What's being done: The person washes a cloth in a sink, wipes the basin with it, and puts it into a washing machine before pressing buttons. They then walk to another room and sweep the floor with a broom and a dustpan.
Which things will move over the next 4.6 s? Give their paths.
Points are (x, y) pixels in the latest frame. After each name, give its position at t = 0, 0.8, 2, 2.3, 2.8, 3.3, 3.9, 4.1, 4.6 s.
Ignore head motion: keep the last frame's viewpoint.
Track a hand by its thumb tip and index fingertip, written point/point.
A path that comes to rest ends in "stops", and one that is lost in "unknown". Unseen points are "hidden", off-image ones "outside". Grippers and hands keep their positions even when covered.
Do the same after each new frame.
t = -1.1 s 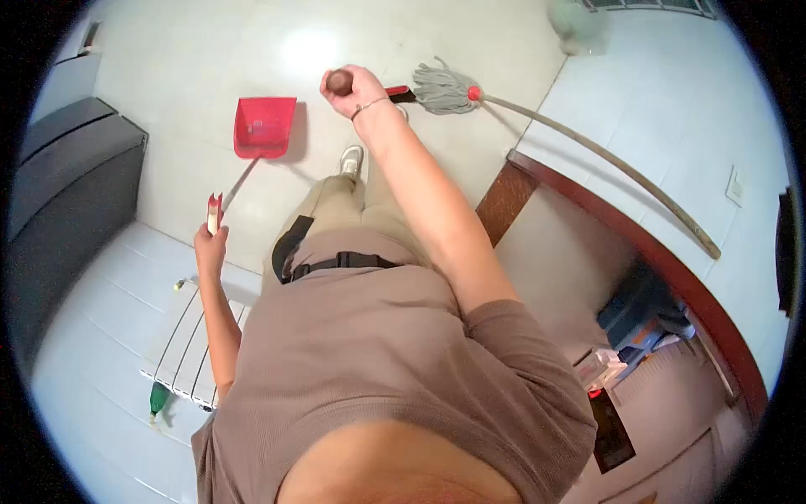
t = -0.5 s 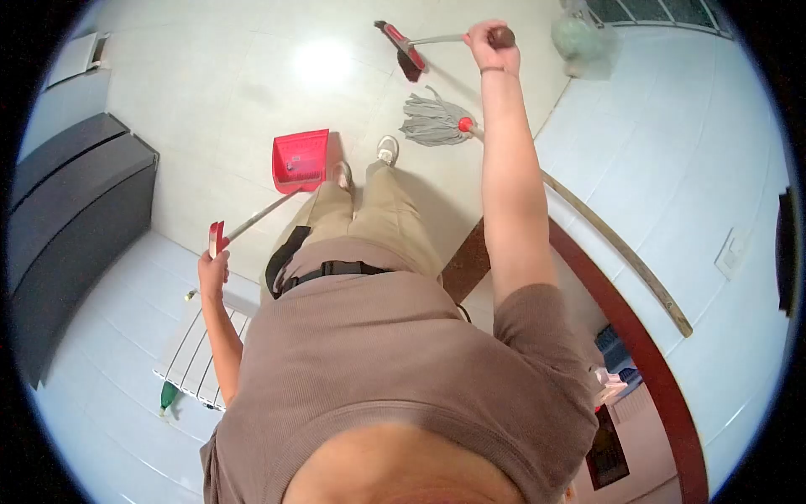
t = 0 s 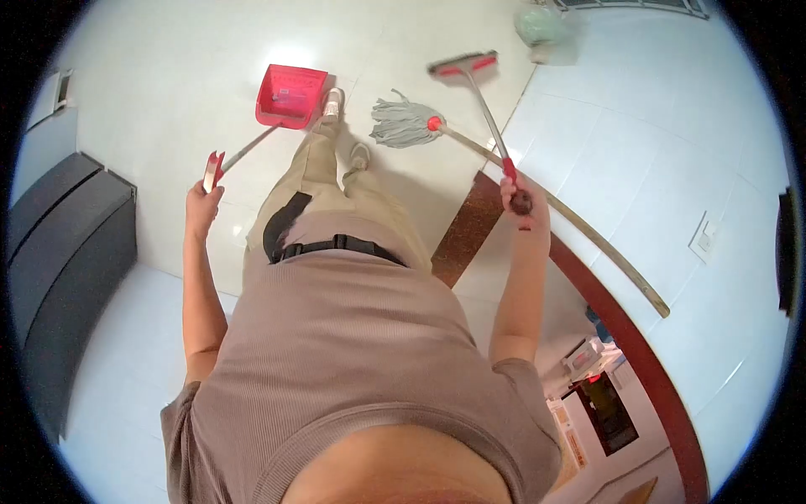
red long-handled dustpan: (290, 98) (280, 37) outside outside outside outside outside outside outside
red broom with metal handle: (484, 110) (411, 57) outside outside outside outside outside outside outside
left hand: (220, 184)/(217, 183) (202, 100)/(198, 105) (222, 60)/(219, 66) (211, 63)/(210, 69) (222, 39)/(219, 47) (215, 48)/(214, 57) (214, 50)/(214, 60) (214, 52)/(214, 63) (220, 55)/(221, 65)
right hand: (521, 178)/(508, 169) (399, 102)/(405, 100) (456, 27)/(456, 26) (486, 1)/(488, 2) outside outside outside outside outside

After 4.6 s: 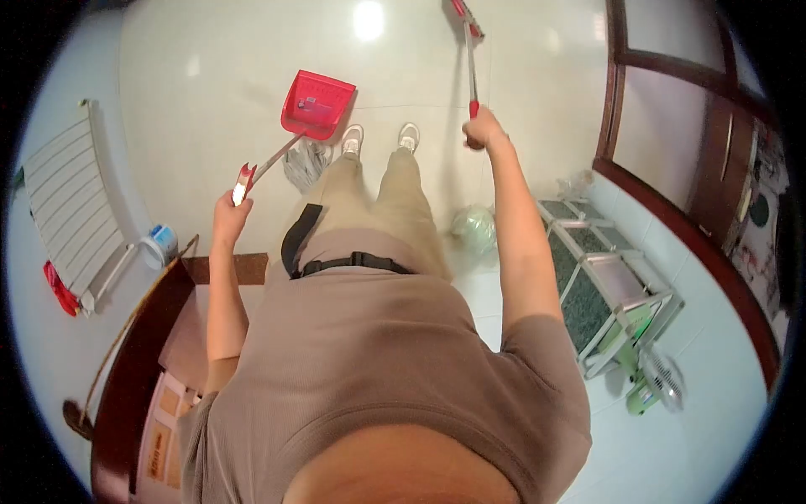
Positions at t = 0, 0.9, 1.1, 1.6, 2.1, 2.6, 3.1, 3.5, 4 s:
red long-handled dustpan: (316, 106) (307, 109) (303, 100) (275, 116) (262, 134) (272, 141) (282, 110) (291, 102) (281, 105)
red broom with metal handle: (471, 66) (417, 43) outside (382, 81) (262, 81) (346, 98) (402, 105) (454, 88) (358, 123)
left hand: (248, 199)/(244, 201) (252, 200)/(251, 198) (253, 199)/(252, 200) (252, 206)/(250, 206) (246, 229)/(243, 228) (238, 228)/(236, 226) (245, 174)/(243, 171) (246, 142)/(247, 139) (250, 136)/(249, 132)
right hand: (469, 122)/(471, 110) (482, 112)/(475, 93) (410, 30)/(411, 23) (448, 129)/(442, 110) (307, 99)/(305, 101) (402, 138)/(399, 138) (463, 184)/(461, 172) (464, 141)/(464, 139) (406, 179)/(404, 169)

